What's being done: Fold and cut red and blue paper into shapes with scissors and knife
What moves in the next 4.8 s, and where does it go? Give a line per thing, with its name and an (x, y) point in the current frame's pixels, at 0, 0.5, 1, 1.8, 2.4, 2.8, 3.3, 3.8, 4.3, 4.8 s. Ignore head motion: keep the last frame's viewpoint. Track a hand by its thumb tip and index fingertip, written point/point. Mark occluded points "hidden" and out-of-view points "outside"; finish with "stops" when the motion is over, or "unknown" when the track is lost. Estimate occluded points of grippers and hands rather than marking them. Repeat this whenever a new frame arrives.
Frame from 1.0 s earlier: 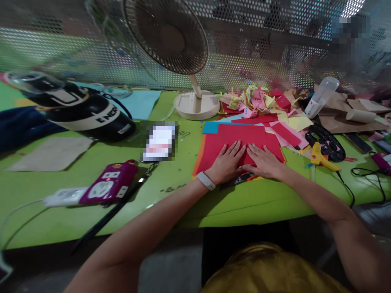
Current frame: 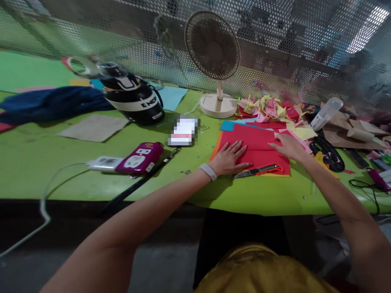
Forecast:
folded red paper: (254, 153) (253, 152) (256, 152) (252, 152) (255, 153) (250, 153) (246, 142) (255, 140) (251, 144) (250, 145)
left hand: (249, 166)/(247, 146) (249, 166)/(246, 146) (248, 166)/(246, 146) (235, 163)/(233, 145) (257, 154)/(247, 154) (234, 152)/(226, 149) (241, 130)/(231, 139) (253, 132)/(251, 137) (250, 136)/(248, 138) (250, 135)/(248, 138)
right hand: (267, 145)/(272, 142) (248, 153)/(260, 151) (277, 153)/(285, 153) (259, 152)/(268, 152) (258, 153)/(269, 153) (258, 151)/(269, 152) (259, 150)/(263, 148) (258, 140)/(261, 143) (261, 149)/(249, 141) (256, 151)/(244, 151)

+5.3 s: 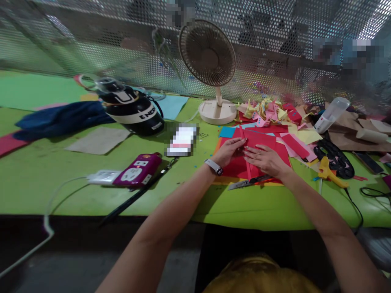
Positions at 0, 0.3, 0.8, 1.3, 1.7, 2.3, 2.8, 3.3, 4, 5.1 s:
folded red paper: (248, 153) (249, 151) (252, 145) (254, 147) (253, 146) (254, 144) stops
left hand: (247, 141)/(246, 142) (249, 142)/(247, 144) (251, 144)/(252, 147) (257, 149)/(258, 151) (256, 148)/(258, 151) (252, 144)/(253, 148) (250, 142)/(250, 144) (250, 142)/(251, 140) (250, 142)/(250, 144) (249, 142)/(249, 145)
right hand: (256, 161)/(243, 160) (257, 160)/(244, 160) (252, 153)/(252, 149) (255, 152)/(255, 150) (255, 152)/(256, 152) (258, 146)/(260, 142) stops

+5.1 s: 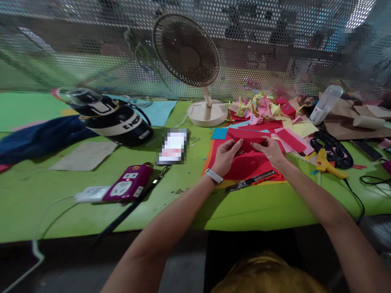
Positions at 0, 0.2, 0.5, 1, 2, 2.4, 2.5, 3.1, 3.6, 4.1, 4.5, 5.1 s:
left hand: (242, 142)/(242, 144) (242, 142)/(242, 144) (242, 142)/(243, 144) (241, 141)/(240, 144) (241, 140)/(241, 144) (243, 142)/(243, 143) (243, 142)/(243, 143) (239, 140)/(239, 142) (241, 141)/(242, 144) (241, 140)/(239, 143) (252, 149)/(251, 153) (250, 152)/(244, 157)
right hand: (251, 144)/(254, 143) (251, 145)/(254, 142) (251, 145)/(254, 143) (253, 141)/(253, 144) (254, 138)/(256, 144) (245, 148)/(247, 154) (245, 148)/(247, 154) (266, 131)/(261, 140) (260, 137)/(259, 141) (253, 141)/(257, 148) stops

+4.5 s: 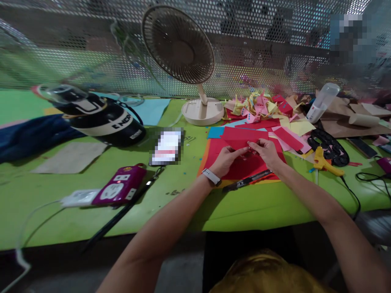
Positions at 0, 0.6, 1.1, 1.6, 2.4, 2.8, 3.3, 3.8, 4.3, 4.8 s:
left hand: (249, 148)/(249, 152) (247, 151)/(241, 156) (243, 149)/(241, 152) (236, 142)/(235, 141) (246, 149)/(247, 145) (241, 142)/(240, 147) (237, 140)/(237, 142) stops
right hand: (248, 142)/(253, 149) (250, 140)/(255, 147) (251, 141)/(255, 146) (254, 144)/(249, 143) (252, 140)/(263, 150) (249, 144)/(256, 152) (272, 148)/(271, 150) (273, 170)/(270, 169) (270, 165)/(266, 165) (300, 155)/(299, 153)

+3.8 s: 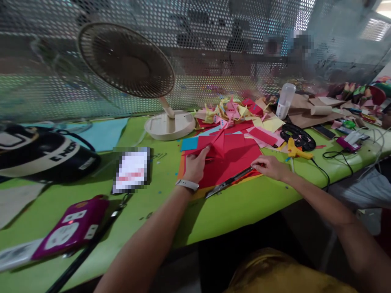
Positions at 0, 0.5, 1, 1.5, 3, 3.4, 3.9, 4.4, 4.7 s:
folded red paper: (213, 144) (213, 144) (213, 144) (214, 143) (215, 144) (207, 141) stops
black-handled scissors: hidden hidden hidden hidden (247, 152) (243, 145) (237, 159) stops
red paper strip: (263, 136) (263, 136) (263, 136) (262, 134) (239, 125) stops
left hand: (211, 145)/(210, 146) (212, 146)/(211, 147) (212, 146)/(211, 146) (213, 146)/(211, 148) (211, 144)/(212, 147) (203, 142)/(207, 147) stops
right hand: (253, 166)/(250, 166) (249, 162)/(246, 164) (276, 148)/(275, 147) (272, 145)/(273, 145) (254, 157)/(255, 154) (246, 151)/(252, 149) (232, 166)/(243, 162) stops

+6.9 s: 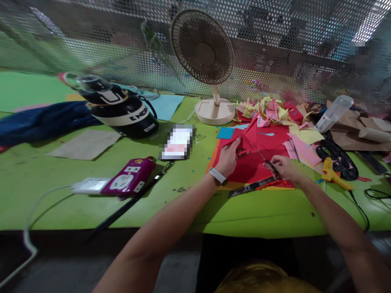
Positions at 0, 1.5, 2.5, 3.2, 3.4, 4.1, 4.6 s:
left hand: (242, 137)/(239, 144) (246, 140)/(247, 144) (249, 140)/(250, 145) stops

